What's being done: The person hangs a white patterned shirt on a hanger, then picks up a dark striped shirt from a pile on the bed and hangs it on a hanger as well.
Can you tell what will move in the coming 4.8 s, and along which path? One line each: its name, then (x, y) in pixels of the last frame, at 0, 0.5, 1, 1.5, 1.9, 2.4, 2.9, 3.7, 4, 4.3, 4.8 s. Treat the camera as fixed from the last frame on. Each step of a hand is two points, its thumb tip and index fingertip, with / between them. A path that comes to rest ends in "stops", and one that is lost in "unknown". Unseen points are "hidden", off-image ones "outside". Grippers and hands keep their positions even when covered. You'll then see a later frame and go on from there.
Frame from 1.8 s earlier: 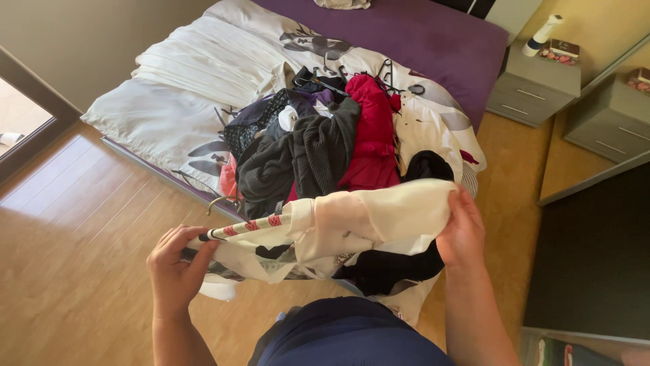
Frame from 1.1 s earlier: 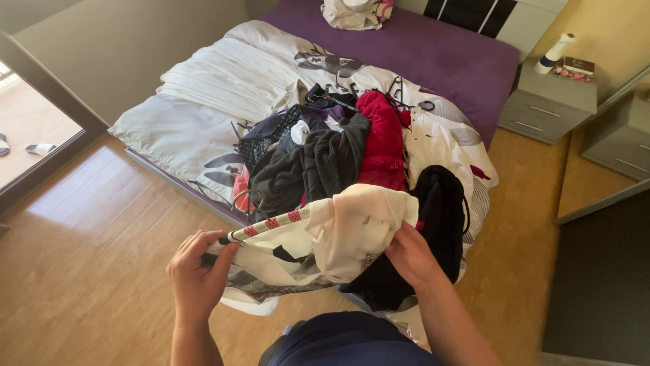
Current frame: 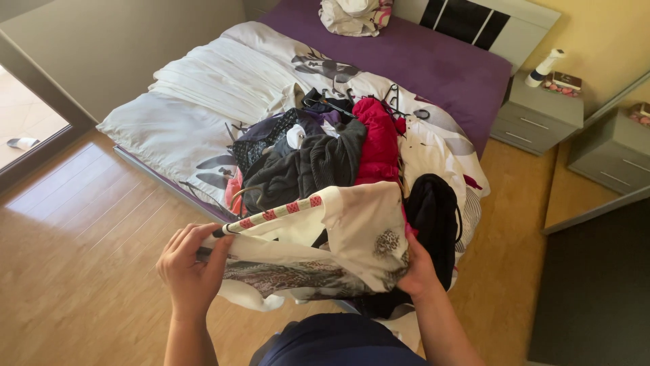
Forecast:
white shirt with feather print: (320, 247) (330, 242) (348, 244) (316, 225) (322, 244) (348, 286) (358, 307) (355, 298) (359, 297) (357, 292) (341, 286)
padded hanger with red pattern: (266, 216) (278, 215) (282, 221) (236, 210) (274, 202) (327, 257) (326, 275) (326, 262) (329, 262) (325, 256) (304, 250)
left hand: (226, 233)/(222, 231) (238, 232)/(231, 231) (251, 237)/(240, 235) (211, 248)/(195, 248) (237, 232)/(220, 229) (278, 263)/(266, 257) (280, 283)/(272, 278) (286, 273)/(275, 267) (290, 273)/(279, 268) (292, 264)/(284, 258) (266, 262)/(257, 256)
right hand: (408, 230)/(381, 227) (412, 228)/(390, 220) (407, 230)/(395, 232) (401, 231)/(401, 242) (398, 242)/(399, 231) (428, 232)/(396, 250) (427, 258)/(428, 264) (426, 248)/(416, 269) (428, 241)/(426, 251) (407, 315)/(413, 301) (422, 247)/(419, 236)

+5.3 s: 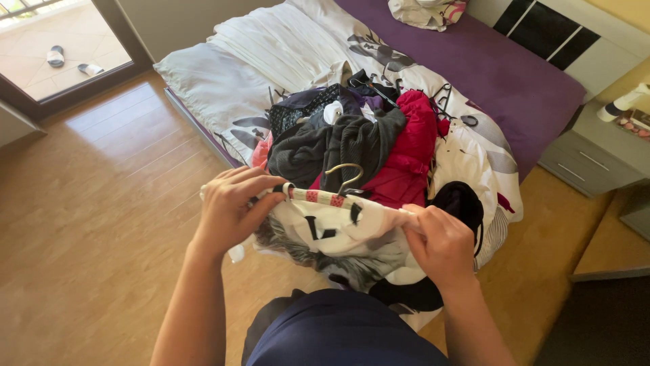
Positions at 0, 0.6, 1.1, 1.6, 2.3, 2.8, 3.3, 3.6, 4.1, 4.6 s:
white shirt with feather print: (335, 236) (309, 191) (297, 191) (276, 245) (250, 232) (233, 221) (217, 212) (211, 218) (234, 214) (285, 148)
padded hanger with red pattern: (327, 198) (352, 148) (332, 181) (277, 232) (225, 224) (227, 219) (206, 221) (196, 224) (221, 219) (261, 151)
left hand: (285, 191)/(284, 185) (240, 150)/(209, 101) (210, 160)/(188, 121) (238, 222)/(233, 208) (205, 222)/(189, 211) (211, 214)/(203, 205) (200, 218)/(182, 213) (190, 220)/(169, 218) (215, 219)/(198, 218) (265, 156)/(241, 154)
right hand: (402, 217)/(416, 229) (424, 186)/(429, 180) (388, 220)/(395, 205) (340, 269)/(344, 250) (287, 257)/(306, 226) (290, 245)/(301, 233) (268, 241)/(280, 232) (264, 255)/(281, 244) (290, 235)/(303, 229) (345, 147)/(349, 158)

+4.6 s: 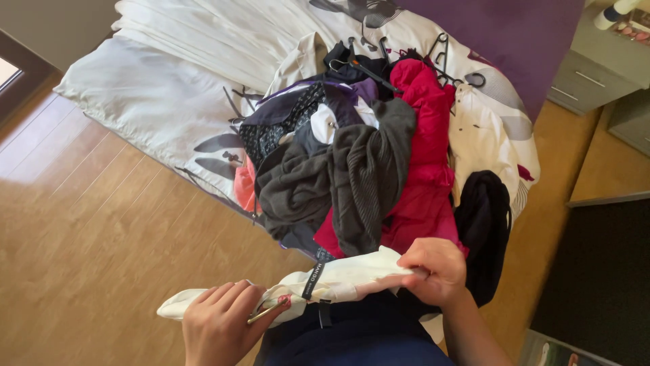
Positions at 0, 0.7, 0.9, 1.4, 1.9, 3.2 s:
white shirt with feather print: (315, 283) (308, 230) (294, 221) (244, 199) (226, 170) (237, 131)
padded hanger with red pattern: (284, 301) (290, 251) (265, 235) (198, 218) (173, 179) (202, 134)
dark grey knit sweater: (340, 178) (340, 178) (340, 178) (325, 143) hidden (241, 22)
left hand: (289, 297)/(256, 304) (284, 251)/(267, 247) (271, 233)/(247, 231) (206, 211)/(184, 205) (183, 177)/(163, 165) (209, 132)/(192, 125)
right hand: (405, 279)/(401, 267) (413, 186)/(414, 196) (378, 182)/(405, 157) (327, 99)/(325, 97) unknown

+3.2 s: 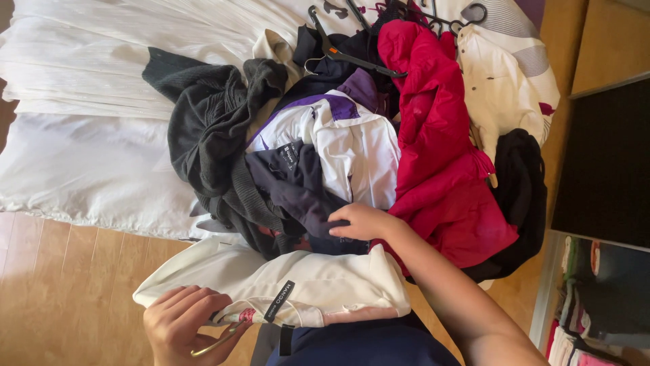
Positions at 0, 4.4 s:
white shirt with feather print: (279, 285) (351, 289)
padded hanger with red pattern: (245, 316) (297, 315)
purple hoodie: (364, 89) (447, 167)
left hand: (252, 310)/(227, 310) (303, 306)/(282, 302)
right hand: (333, 231)/(332, 231) (492, 150)/(502, 138)

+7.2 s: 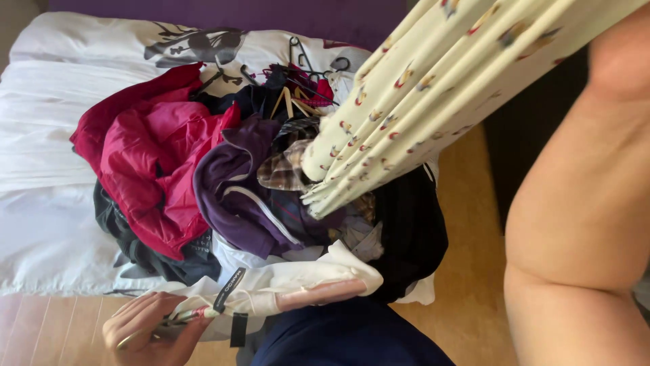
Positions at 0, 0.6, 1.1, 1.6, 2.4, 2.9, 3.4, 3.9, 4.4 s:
white shirt with feather print: (284, 283) (320, 332) outside (382, 348) (416, 279) (416, 278) (405, 242) (352, 216) (369, 229)
padded hanger with red pattern: (198, 314) outside outside outside (443, 285) (448, 272) (435, 209) (351, 153) (350, 153)
dark striped shirt: hidden hidden (351, 267) (351, 267) (351, 267) (351, 267) (274, 228) (239, 241) (248, 251)
cream shirt with small bird print: hidden hidden (346, 193) (328, 221) (328, 221) (335, 218) (202, 209) (163, 232) (166, 187)
left hand: (212, 309)/(188, 305) outside outside outside (361, 274)/(354, 266) (336, 236)/(308, 211) (282, 226)/(274, 217) (256, 199)/(255, 196) (201, 196)/(211, 191)

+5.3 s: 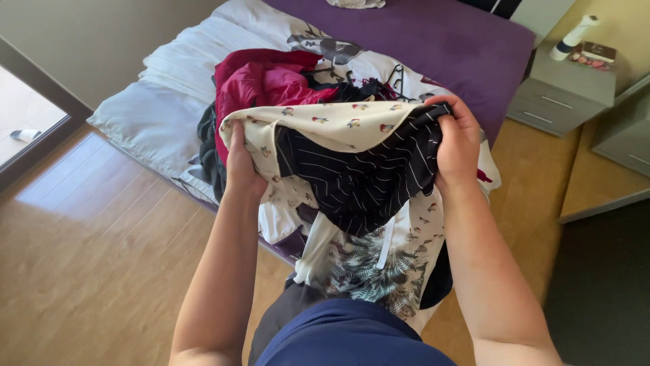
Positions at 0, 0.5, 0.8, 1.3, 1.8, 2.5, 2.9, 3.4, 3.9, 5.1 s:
dark striped shirt: (366, 178) (348, 148) (334, 121) (334, 121) (321, 128) (311, 151) (392, 93) (498, 173) (432, 206) (303, 305)
cream shirt with small bird print: (315, 127) (302, 104) (293, 147) (293, 147) (293, 147) (280, 136) (289, 156) (297, 141) stops
left hand: (232, 119)/(261, 120) (203, 73)/(233, 69) (226, 89)/(241, 102) (277, 160)/(271, 148) (275, 140)/(277, 141) (261, 143)/(261, 148) (245, 142)/(249, 144) (309, 152)/(301, 114) (352, 210)/(355, 206) (290, 262)/(283, 271)
right hand: (436, 113)/(428, 102) (411, 92)/(405, 81) (375, 111)/(384, 103) (319, 163)/(332, 149) (279, 179)/(284, 179) (308, 158)/(310, 153) (420, 68)/(431, 59) (473, 132)/(487, 119) (512, 225)/(524, 212) (376, 314)/(373, 305)

